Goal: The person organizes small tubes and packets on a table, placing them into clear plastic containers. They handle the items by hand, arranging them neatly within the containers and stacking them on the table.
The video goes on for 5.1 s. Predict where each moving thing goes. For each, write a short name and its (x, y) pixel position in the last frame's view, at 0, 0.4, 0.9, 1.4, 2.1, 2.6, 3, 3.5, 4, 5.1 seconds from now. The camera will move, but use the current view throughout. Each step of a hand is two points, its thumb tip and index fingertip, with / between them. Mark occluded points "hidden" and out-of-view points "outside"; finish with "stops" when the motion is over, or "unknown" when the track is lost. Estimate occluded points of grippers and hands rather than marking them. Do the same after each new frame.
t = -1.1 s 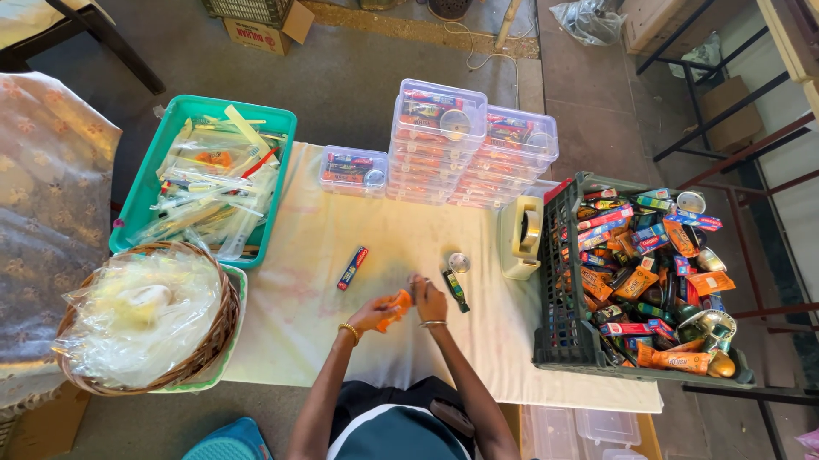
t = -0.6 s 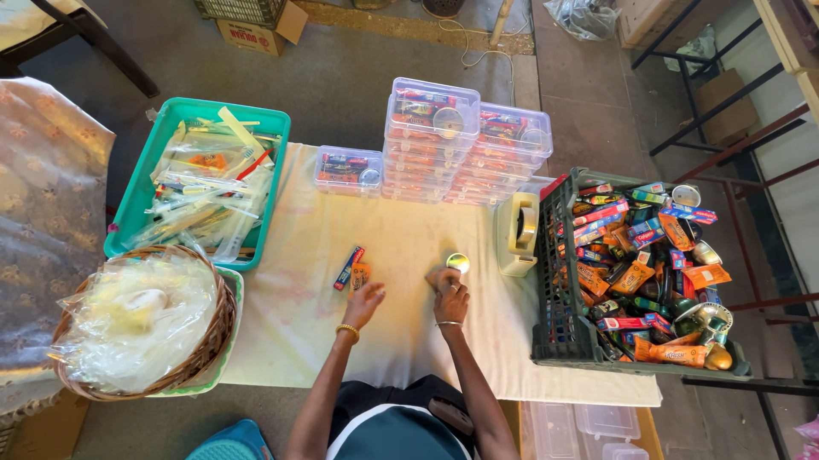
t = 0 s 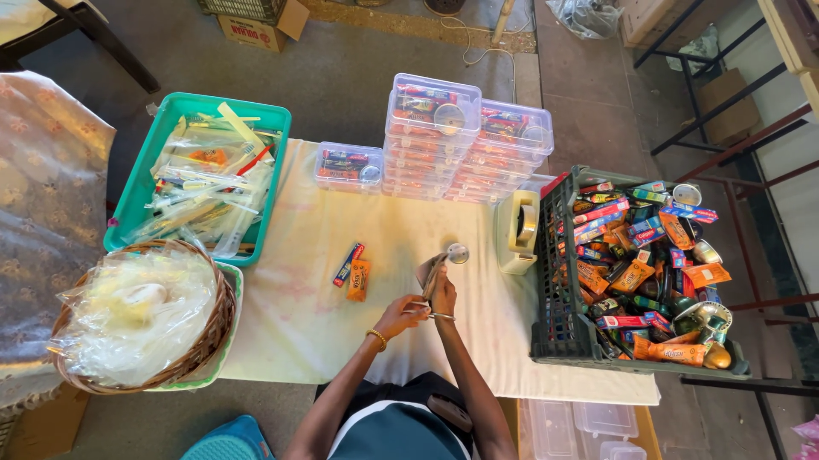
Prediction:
small dark green bottle: (435, 275) (421, 271) (420, 299) (429, 299) (392, 293) (404, 304) (391, 295) (397, 288) (390, 281) (404, 296)
brown wiping cloth: (430, 273) (416, 265) (432, 273) (452, 272) (402, 298) (415, 313) (402, 298) (414, 285) (415, 288) (418, 292)
left hand: (427, 309)/(426, 301) (419, 295)/(414, 284) (419, 313)/(408, 318) (415, 302)/(422, 319) (394, 281)/(390, 294) (405, 287)/(402, 284) (380, 279)/(382, 293) (378, 275)/(386, 279) (387, 279)/(392, 279) (402, 292)/(398, 288)
right hand: (443, 266)/(430, 281) (443, 266)/(418, 261) (436, 268)/(424, 277) (461, 264)/(443, 269) (397, 294)/(404, 295) (413, 289)/(401, 317) (389, 305)/(409, 292) (424, 270)/(412, 285) (408, 283)/(412, 274) (411, 286)/(415, 292)

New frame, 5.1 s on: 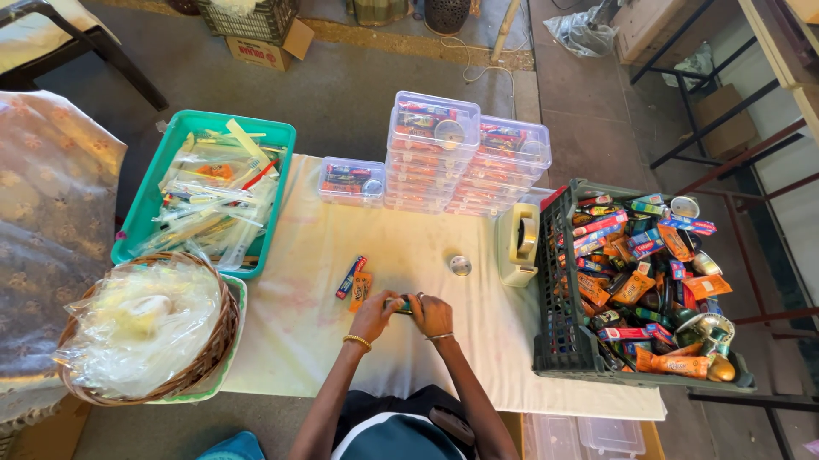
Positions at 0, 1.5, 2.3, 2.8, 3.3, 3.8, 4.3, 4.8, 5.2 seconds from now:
small dark green bottle: (403, 305) (401, 299) (407, 307) (406, 272) (423, 299) (425, 307) (425, 313) (433, 301) (422, 310)
brown wiping cloth: (417, 302) (414, 292) (424, 285) (420, 291) (415, 293) (434, 298) (439, 304) (429, 308) (438, 299)
left hand: (401, 301)/(398, 298) (395, 290)/(398, 289) (407, 311)/(400, 310) (402, 292)/(403, 285) (409, 318)/(411, 301) (410, 303)/(423, 320) (420, 324)/(413, 323) (413, 305)/(423, 322) (409, 308)/(419, 326)
right hand: (410, 296)/(415, 303) (418, 284)/(422, 296) (434, 280)/(429, 277) (445, 282)/(426, 271) (427, 277)/(419, 287) (453, 275)/(438, 276) (438, 280)/(440, 295) stops

